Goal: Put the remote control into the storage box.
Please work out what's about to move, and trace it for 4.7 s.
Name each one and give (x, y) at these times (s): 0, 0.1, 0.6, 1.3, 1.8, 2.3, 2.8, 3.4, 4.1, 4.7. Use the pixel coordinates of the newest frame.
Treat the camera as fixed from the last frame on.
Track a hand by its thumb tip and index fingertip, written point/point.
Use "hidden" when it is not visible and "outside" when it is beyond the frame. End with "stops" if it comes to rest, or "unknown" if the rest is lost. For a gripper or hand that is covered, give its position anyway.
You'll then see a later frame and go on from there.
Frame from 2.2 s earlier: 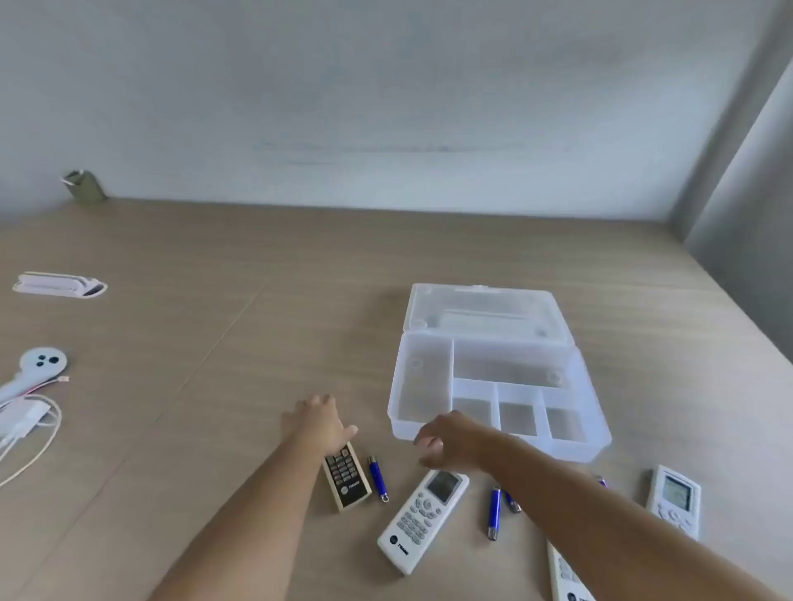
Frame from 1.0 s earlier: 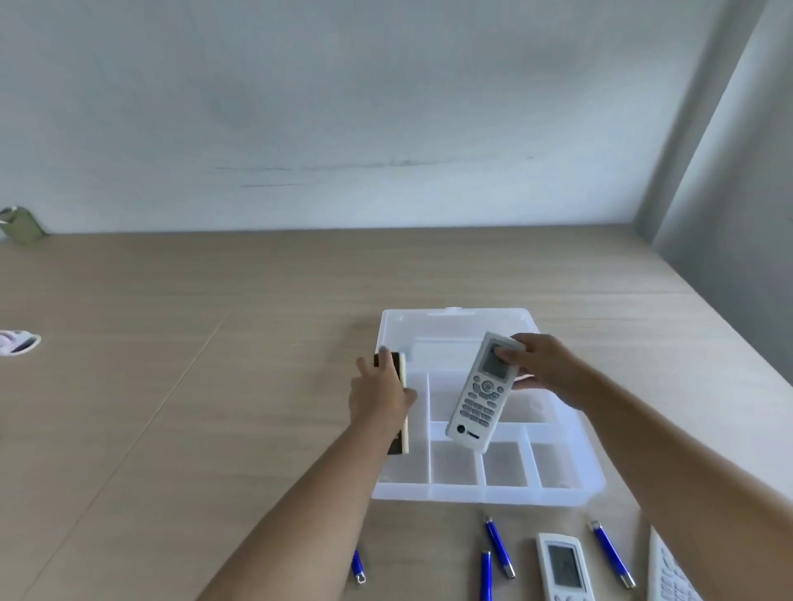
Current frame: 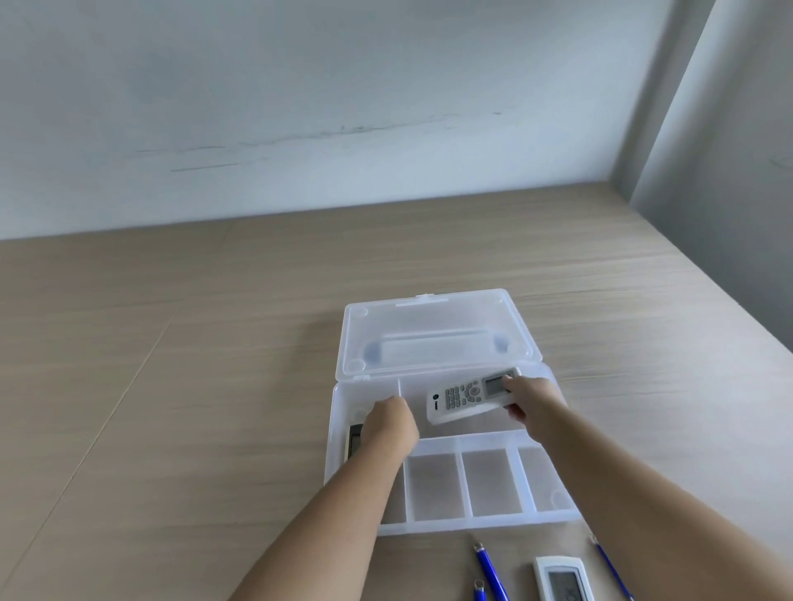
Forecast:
black and cream remote control: (354, 442) (355, 444) (354, 443) (370, 488) stops
white remote control: (473, 395) (466, 400) (449, 408) (456, 417) (456, 417) (456, 417) (456, 417) hidden hidden hidden
white remote control: (564, 582) (564, 582) (564, 582) (564, 582) outside (425, 394) (393, 368) (446, 355) (455, 397) (454, 396)
white remote control: (689, 566) (689, 566) (689, 566) (689, 566) (727, 550) (545, 391) (455, 394) (464, 410) stops
left hand: (397, 430)/(395, 427) (387, 434)/(393, 428) (397, 429)/(396, 433) outside/(540, 534) outside/(576, 537) (462, 386)/(445, 345) (415, 353)/(404, 313) (460, 371)/(464, 322) (461, 406)/(472, 377) (460, 414)/(461, 377)
right hand: (505, 380)/(505, 390) (503, 389)/(498, 391) (476, 405)/(491, 402) (683, 526)/(732, 529) (671, 518)/(720, 521) (568, 354)/(569, 367) (486, 399)/(485, 390) (535, 374)/(535, 361) (564, 402)/(567, 406) (553, 394)/(557, 409)

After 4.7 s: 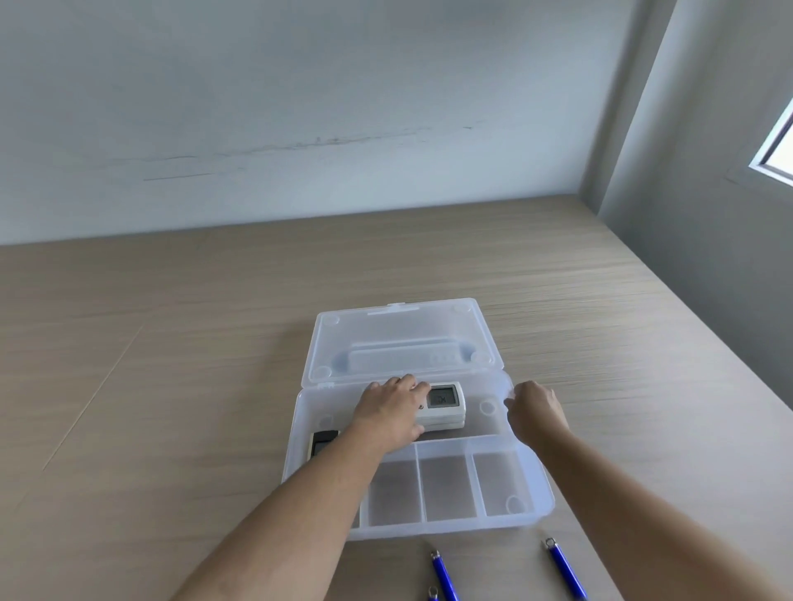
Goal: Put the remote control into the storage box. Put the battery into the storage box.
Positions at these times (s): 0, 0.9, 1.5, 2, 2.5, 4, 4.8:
blue battery: hidden outside (381, 455) (448, 462) (441, 439) (509, 488) (518, 494)
blue battery: hidden outside (480, 476) hidden hidden (526, 489) (526, 489)
left hand: (422, 421)/(424, 384) (278, 586)/outside (387, 436)/(375, 448) (459, 447)/(449, 447) (441, 438)/(452, 436) (489, 451)/(482, 450) (451, 564)/(423, 578)
right hand: (512, 400)/(515, 415) outside (485, 468)/(472, 454) (533, 467)/(508, 460) (525, 457)/(513, 462) (538, 469)/(527, 442) (559, 573)/(571, 577)

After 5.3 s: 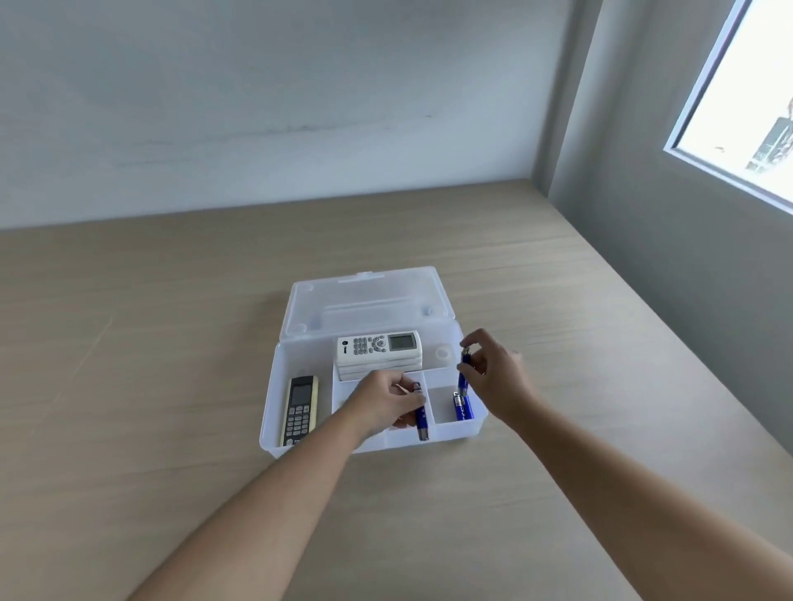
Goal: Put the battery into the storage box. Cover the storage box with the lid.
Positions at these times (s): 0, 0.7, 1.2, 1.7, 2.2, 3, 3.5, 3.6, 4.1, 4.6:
blue battery: (420, 416) (408, 384) (447, 418) (454, 423) (445, 421) (445, 415) stops
blue battery: (463, 372) (453, 420) stops
translucent storage box lid: (365, 301) (365, 301) (365, 301) (365, 301) (365, 301) (365, 301) (370, 297) (370, 293) (365, 273) (375, 372)
left hand: (421, 397)/(418, 398) (405, 369)/(405, 369) (453, 378)/(452, 371) (452, 406)/(447, 401) (448, 404)/(452, 390) (303, 303)/(283, 297) (303, 326)/(295, 335) (302, 326)/(292, 333) (290, 247)/(269, 241) (301, 423)/(326, 383)
right hand: (463, 365)/(461, 352) (464, 397)/(453, 400) (487, 390)/(482, 382) (486, 392)/(480, 388) (486, 391)/(480, 387) (451, 294)/(453, 293) (443, 309)/(457, 311) (443, 308)/(455, 305) (441, 252)/(453, 242) (466, 409)/(440, 382)

